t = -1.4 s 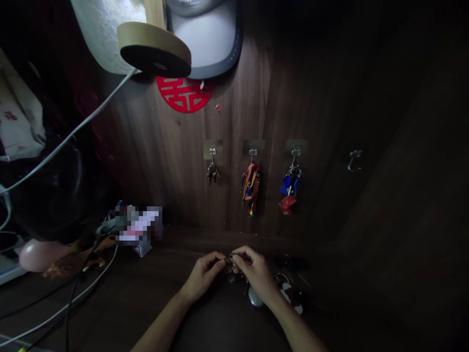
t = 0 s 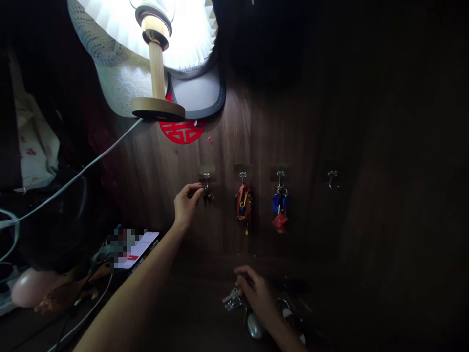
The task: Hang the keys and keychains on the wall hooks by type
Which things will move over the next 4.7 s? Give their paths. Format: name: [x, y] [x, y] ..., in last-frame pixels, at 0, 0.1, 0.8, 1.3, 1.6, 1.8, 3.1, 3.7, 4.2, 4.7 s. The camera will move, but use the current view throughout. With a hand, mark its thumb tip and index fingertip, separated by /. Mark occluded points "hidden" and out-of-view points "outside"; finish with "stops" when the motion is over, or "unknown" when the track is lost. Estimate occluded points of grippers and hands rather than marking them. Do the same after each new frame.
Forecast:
round-headed silver keys: [234, 295] [234, 295] [234, 295] [234, 295] [234, 295] [234, 295] [268, 280] [295, 299] [284, 292] [296, 286]
left hand: [202, 190]/[202, 188] [205, 189]/[204, 186] [205, 205]/[201, 199] [211, 250]/[207, 248] [220, 274]/[218, 270] [228, 289]/[229, 283] [246, 266]/[243, 272] [265, 280]/[261, 284] [263, 276]/[258, 279] [271, 286]/[266, 274]
right hand: [238, 276]/[234, 276] [238, 276]/[234, 276] [239, 275]/[234, 276] [241, 275]/[237, 273] [245, 272]/[241, 271] [250, 266]/[246, 265] [279, 276]/[272, 276] [274, 289]/[266, 275] [272, 288]/[265, 276] [281, 277]/[277, 280]

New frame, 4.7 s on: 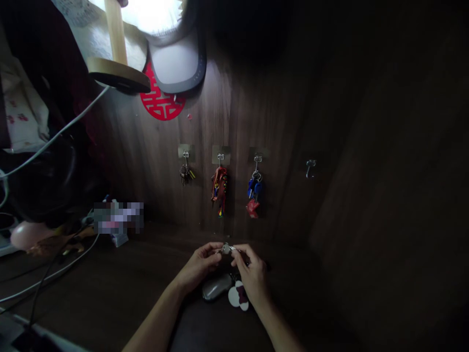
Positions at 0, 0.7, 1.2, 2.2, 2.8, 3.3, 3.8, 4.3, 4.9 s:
round-headed silver keys: [226, 251] [223, 247] [225, 251] [224, 257] [193, 209] [187, 171] [186, 172] [182, 176] [182, 176]
left hand: [223, 256]/[224, 247] [219, 249]/[217, 250] [221, 249]/[219, 252] [222, 251]/[221, 255] [192, 203]/[191, 201] [185, 165]/[182, 161] [183, 170]/[183, 165] [179, 197]/[182, 193] [196, 248]/[200, 244]
right hand: [234, 250]/[232, 253] [233, 249]/[232, 253] [232, 252]/[229, 249] [231, 259]/[226, 257] [250, 267]/[243, 266] unknown

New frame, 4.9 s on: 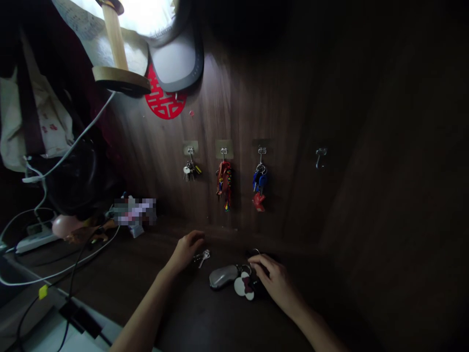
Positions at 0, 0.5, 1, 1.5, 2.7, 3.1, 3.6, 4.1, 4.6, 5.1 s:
bunch of three silver keys: [202, 257] [211, 259] [239, 244] [250, 257] [250, 255] [254, 256] [257, 253] [225, 225] [190, 172] [191, 170]
left hand: [202, 239]/[206, 236] [214, 249]/[214, 254] [238, 233]/[235, 238] [249, 245]/[248, 248] [252, 249]/[255, 254] [255, 254]/[259, 257] [257, 256]/[256, 259] [224, 222]/[223, 222] [189, 169]/[187, 167] [193, 164]/[190, 161]
right hand: [256, 263]/[248, 265] [262, 262]/[254, 264] [262, 257]/[255, 255] [258, 258]/[252, 248] [266, 254]/[260, 248] [265, 255]/[262, 257] [264, 257]/[260, 259] [270, 254]/[262, 253] [269, 256]/[261, 255] [269, 258]/[260, 258]

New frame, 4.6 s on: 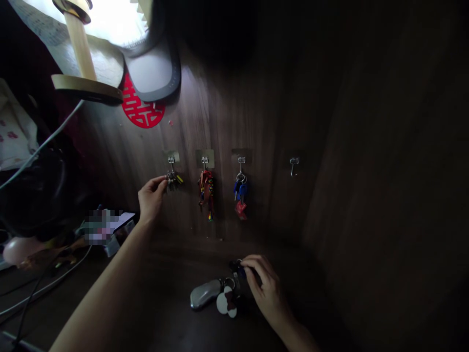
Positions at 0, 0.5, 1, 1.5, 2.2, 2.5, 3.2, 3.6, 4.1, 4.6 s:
black-headed key on ring: hidden hidden hidden hidden [239, 299] [239, 299] [239, 299] [231, 296] [242, 271] [238, 267]
grey oval fob keychain: [205, 294] [205, 294] [205, 294] [205, 294] hidden hidden [188, 283] [175, 287] stops
left hand: [167, 180]/[166, 177] [172, 174]/[170, 171] [176, 194]/[166, 180] [195, 233]/[196, 226] [235, 271]/[243, 260] [230, 276]/[239, 262] [201, 259]/[208, 255] [216, 260]/[221, 260] [237, 273]/[241, 260] [239, 270]/[239, 264]
right hand: [249, 268]/[241, 267] [248, 270]/[240, 271] [250, 268]/[242, 269] [259, 259]/[252, 259] [258, 257]/[253, 257] [256, 261]/[249, 261] [245, 280]/[236, 284] [242, 291]/[237, 295] [244, 260]/[246, 267] [239, 259]/[243, 265]

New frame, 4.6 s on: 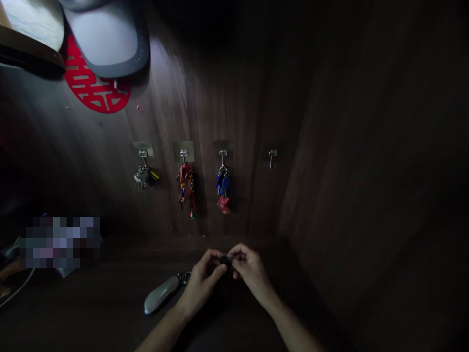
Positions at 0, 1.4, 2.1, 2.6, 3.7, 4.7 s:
black-headed key on ring: [226, 264] [228, 264] [242, 252] [269, 227] [268, 188] [268, 188]
black and navy key bunch: hidden [216, 261] [229, 264] stops
left hand: [226, 265]/[226, 259] [215, 253]/[217, 260] [195, 246]/[194, 245] [197, 256]/[200, 258] [198, 255]/[199, 261] [200, 259]/[204, 261]
right hand: [226, 255]/[229, 259] [230, 257]/[227, 256] [251, 238]/[248, 237] [273, 201]/[275, 197] [264, 188]/[269, 187] [231, 258]/[225, 255]

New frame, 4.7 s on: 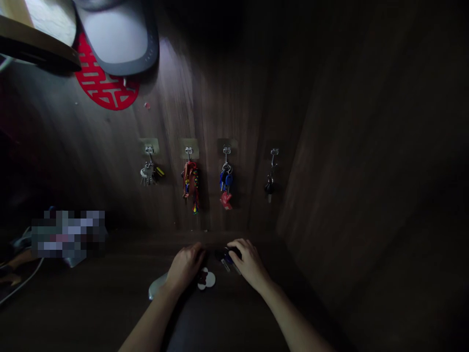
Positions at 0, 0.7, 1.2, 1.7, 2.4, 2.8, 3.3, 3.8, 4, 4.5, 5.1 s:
black and navy key bunch: [229, 257] [223, 265] [223, 264] [213, 257] [216, 255] [231, 244] [263, 198] [270, 179] stops
left hand: [203, 252]/[207, 254] [216, 258]/[222, 252] [222, 256]/[222, 259] [213, 246]/[212, 256] [211, 242]/[214, 251] [208, 241]/[209, 244] [209, 256]/[213, 256] [207, 255]/[212, 255] [207, 255]/[212, 255] [203, 253]/[207, 254] [183, 246]/[185, 249]
right hand: [233, 251]/[227, 248] [226, 246]/[226, 254] [222, 247]/[223, 254] [224, 244]/[221, 241] [227, 247]/[222, 252] [240, 235]/[238, 238] [276, 190]/[274, 193] [278, 163]/[279, 168] [274, 167]/[277, 172] [269, 202]/[269, 204] [209, 281]/[200, 278]

